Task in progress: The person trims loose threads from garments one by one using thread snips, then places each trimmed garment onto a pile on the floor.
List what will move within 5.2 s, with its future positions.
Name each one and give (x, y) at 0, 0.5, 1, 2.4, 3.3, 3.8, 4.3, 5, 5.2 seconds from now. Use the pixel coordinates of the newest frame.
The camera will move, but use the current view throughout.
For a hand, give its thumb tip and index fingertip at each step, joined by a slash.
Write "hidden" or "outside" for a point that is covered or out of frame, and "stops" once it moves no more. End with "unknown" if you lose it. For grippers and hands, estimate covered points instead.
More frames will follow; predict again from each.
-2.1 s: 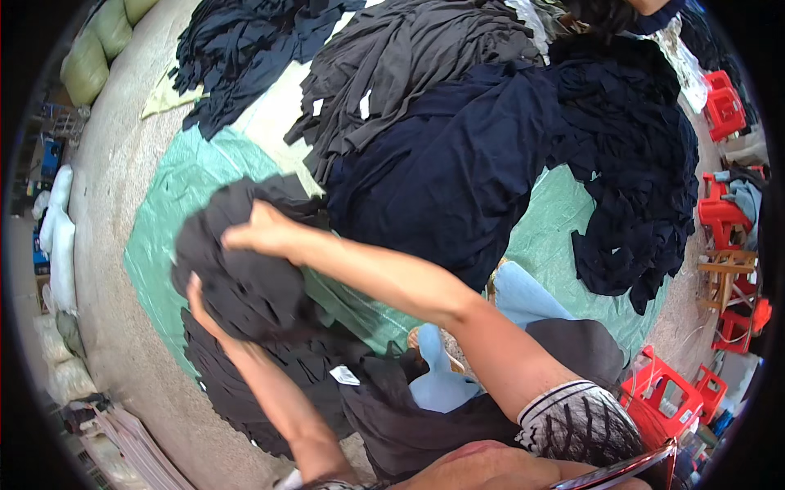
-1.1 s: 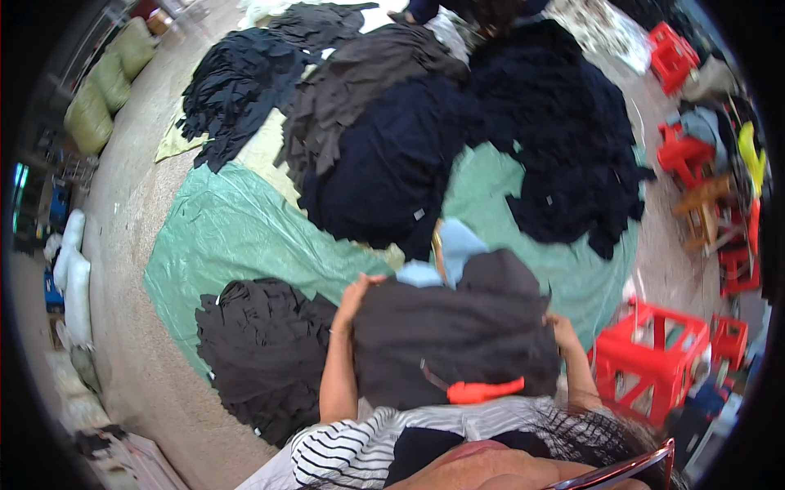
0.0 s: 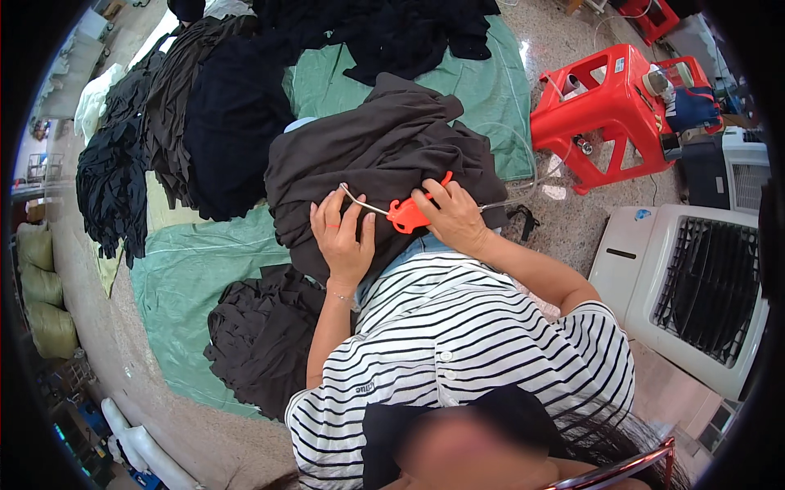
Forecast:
orange-handled thread trimming tool: (411, 212) (513, 164) (458, 185) (497, 167) (467, 185) (471, 165) (456, 162) (469, 214) (471, 214)
dark gray buttoned shirt: (380, 165) (388, 175) (382, 173) (380, 164) (385, 164) (393, 153) (383, 162) (385, 170) (388, 171)
left hand: (370, 216)/(362, 197) (357, 192)/(348, 171) (382, 240)/(369, 207) (389, 163)/(386, 159) (391, 142)/(389, 149) (391, 114)/(394, 94) (384, 114)/(384, 109) (395, 155)/(391, 160) (396, 154)/(391, 160)
right hand: (432, 216)/(417, 190) (499, 168)/(512, 137) (457, 196)/(455, 168) (490, 182)/(498, 154) (461, 191)/(478, 184) (468, 167)/(484, 161) (455, 165)/(476, 163) (468, 221)/(489, 211) (471, 220)/(492, 211)

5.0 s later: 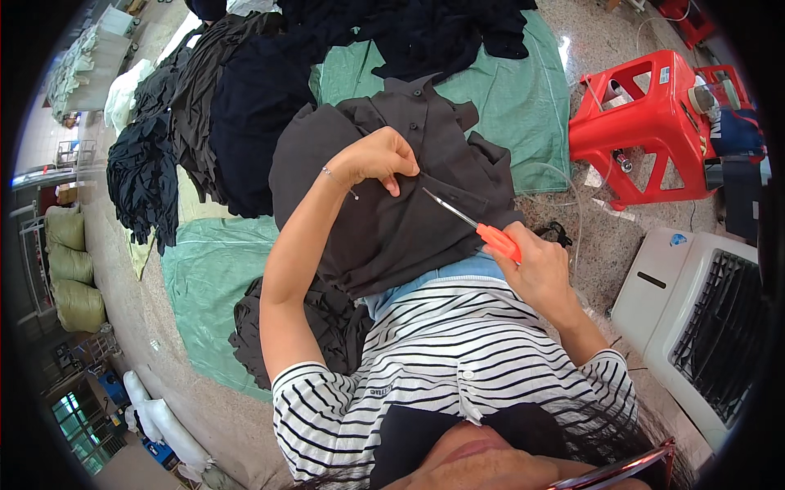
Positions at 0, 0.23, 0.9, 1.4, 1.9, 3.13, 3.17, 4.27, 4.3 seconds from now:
orange-handled thread trimming tool: (493, 238) (495, 238) (525, 261) (565, 207) (561, 193) (540, 154) (537, 156) (476, 90) (474, 89)
dark gray buttoned shirt: (399, 196) (401, 197) (402, 185) (398, 180) (364, 169) (245, 268) (250, 267) (251, 249) (251, 249)
dark gray buttoned shirt: hidden hidden hidden hidden hidden (396, 191) (396, 191) (415, 171) (410, 172)
left hand: (417, 171)/(413, 176) (418, 170)/(413, 175) (447, 185)/(438, 196) (340, 90)/(342, 77) (347, 101)/(345, 104) (285, 218)/(288, 219) (295, 224)/(298, 224) (339, 174)/(328, 158) (334, 178)/(324, 163)
right hand: (487, 252)/(511, 242) (490, 252)/(515, 243) (519, 270)/(539, 265) (553, 210)/(564, 207) (552, 199)/(559, 192) (534, 162)/(545, 156) (532, 164)/(544, 158) (467, 115)/(458, 85) (473, 117)/(461, 81)

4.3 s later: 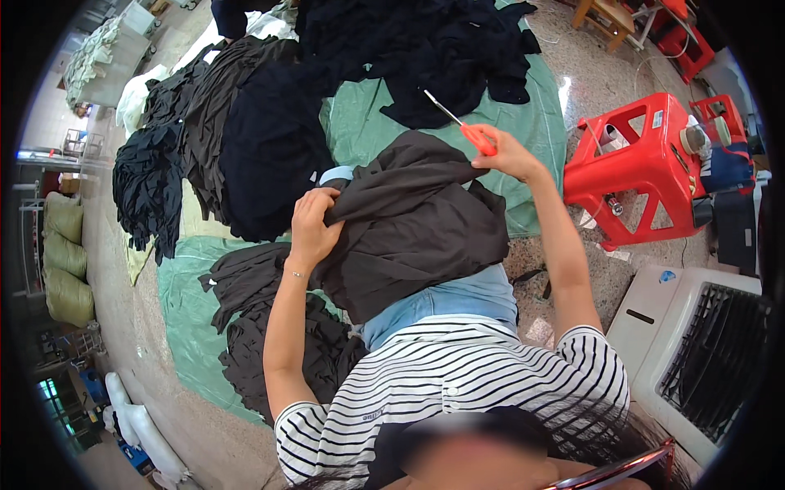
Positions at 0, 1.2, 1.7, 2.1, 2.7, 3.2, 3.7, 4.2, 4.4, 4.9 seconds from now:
orange-handled thread trimming tool: (475, 137) (547, 217) (509, 263) (507, 267) (500, 259) (484, 244) (475, 239) (542, 247) (549, 283) (509, 297)
dark gray buttoned shirt: (411, 214) (398, 235) (410, 229) (404, 230) (406, 231) (402, 233) (400, 233) (416, 230) (411, 229) (417, 243)
left hand: (340, 215)/(332, 200) (352, 310)/(335, 322) (427, 235)/(409, 240) (422, 241)/(418, 232) (407, 204)/(391, 209) (405, 217)/(399, 198) (394, 200)/(390, 184) (433, 213)/(436, 209) (459, 253)/(445, 240) (452, 240)/(438, 237)
right hand: (472, 164)/(463, 129) (543, 240)/(546, 201) (506, 277)/(514, 254) (504, 281)/(515, 264) (495, 273)/(512, 262) (480, 256)/(500, 242) (470, 252)/(488, 242) (533, 257)/(548, 247) (538, 293)/(553, 283) (506, 308)/(521, 299)

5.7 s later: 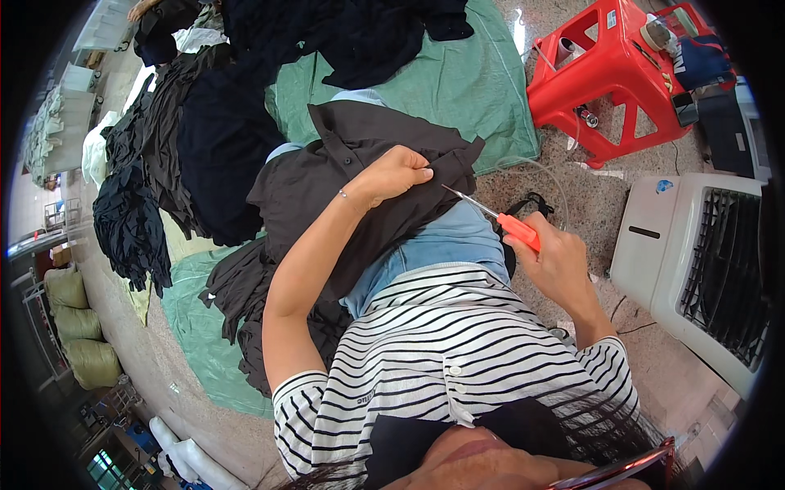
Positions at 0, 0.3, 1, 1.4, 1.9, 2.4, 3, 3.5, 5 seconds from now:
orange-handled thread trimming tool: (513, 227) (557, 190) (544, 150) (509, 112) (506, 134) (461, 136) (719, 120) (420, 33) (472, 157)
dark gray buttoned shirt: (365, 184) (348, 168) (252, 219) (156, 300) (232, 274) stops
dark gray buttoned shirt: hidden hidden (374, 206) (374, 206) (374, 206) (374, 194) (404, 201) (375, 205) (381, 204)
left hand: (431, 175)/(430, 185) (314, 121)/(320, 119) (172, 186)/(162, 181) (79, 351)/(76, 358) (254, 244)/(247, 238) (390, 235)/(374, 207) (302, 281)/(294, 271) (318, 233)/(290, 219) (386, 128)/(384, 126)
right hand: (509, 240)/(529, 233) (542, 198)/(551, 189) (535, 155)/(542, 146) (498, 117)/(509, 107) (496, 142)/(507, 129) (448, 152)/(464, 127) (669, 90)/(693, 63) (419, 51)/(411, 15) (469, 171)/(493, 164)

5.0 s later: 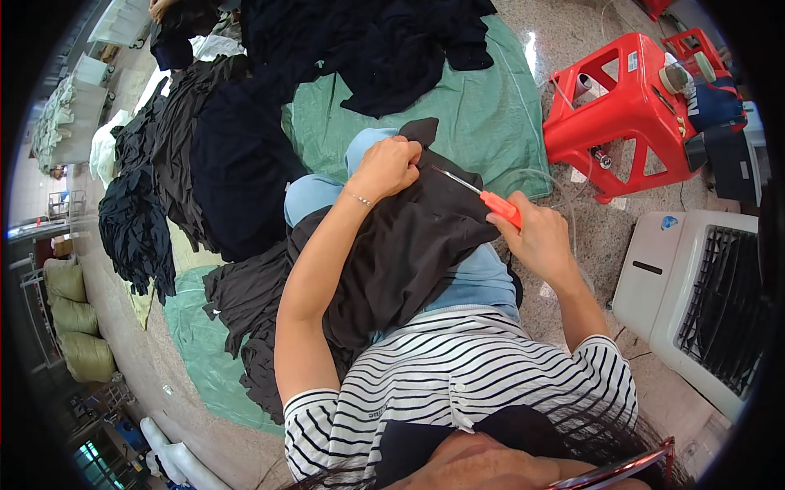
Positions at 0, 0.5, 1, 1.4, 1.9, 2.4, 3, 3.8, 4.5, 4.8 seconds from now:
orange-handled thread trimming tool: (495, 205) (487, 204) (490, 249) (491, 252) (516, 262) (548, 232) (567, 204) (527, 160) (512, 183) (515, 226)
dark gray buttoned shirt: (399, 239) (394, 239) (393, 241) (393, 241) (398, 240) (398, 236) (383, 243) (172, 352) (257, 298) (257, 298)
dark gray buttoned shirt: hidden hidden hidden hidden hidden hidden hidden (387, 237) (403, 223) (394, 228)
left hand: (409, 166)/(408, 164) (403, 153)/(407, 150) (392, 211)/(398, 197) (402, 205)/(399, 206) (428, 205)/(427, 212) (408, 149)/(394, 146) (460, 240)/(476, 204) (90, 409)/(85, 409) (381, 264)/(372, 254) (409, 248)/(409, 243)
right hand: (492, 219)/(514, 213) (483, 217)/(506, 211) (484, 264)/(503, 247) (486, 265)/(504, 252) (510, 273)/(530, 269) (533, 239)/(545, 231) (555, 207)/(564, 203) (511, 166)/(523, 160) (495, 193)/(504, 178) (504, 237)/(512, 201)

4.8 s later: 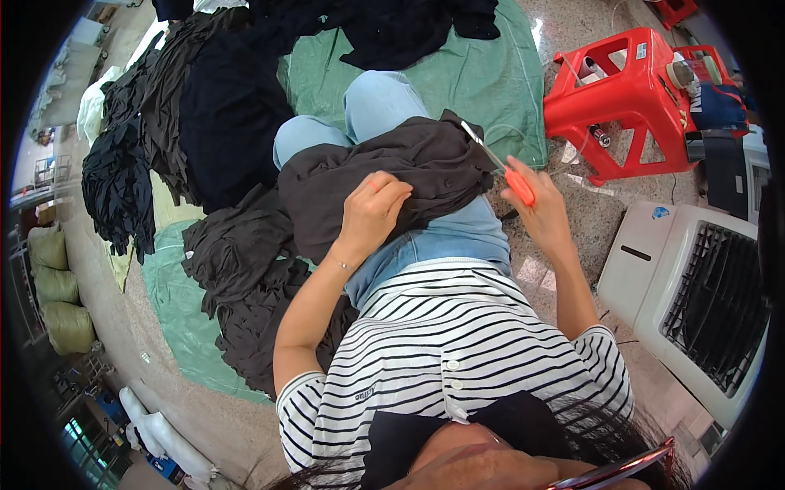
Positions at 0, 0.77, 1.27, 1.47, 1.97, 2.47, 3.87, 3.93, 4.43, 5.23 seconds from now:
orange-handled thread trimming tool: (515, 183) (482, 246) (487, 243) (517, 244) (515, 242) (510, 243) (505, 246) (501, 248) (483, 249) (510, 241)
left hand: (404, 194)/(404, 188) (404, 196)/(406, 190) (408, 192)/(408, 180) (442, 195)/(448, 184) (439, 185)/(445, 171) (431, 183)/(435, 172) (412, 212)/(406, 189) (412, 211)/(406, 192) (409, 206)/(399, 197) (439, 167)/(434, 172)
right hand: (503, 192)/(513, 157) (475, 258)/(491, 241) (477, 253)/(500, 245) (505, 251)/(525, 248) (504, 251)/(524, 247) (500, 251)/(519, 248) (494, 252)/(511, 246) (491, 255)/(507, 248) (474, 259)/(496, 254) (500, 248)/(520, 248)

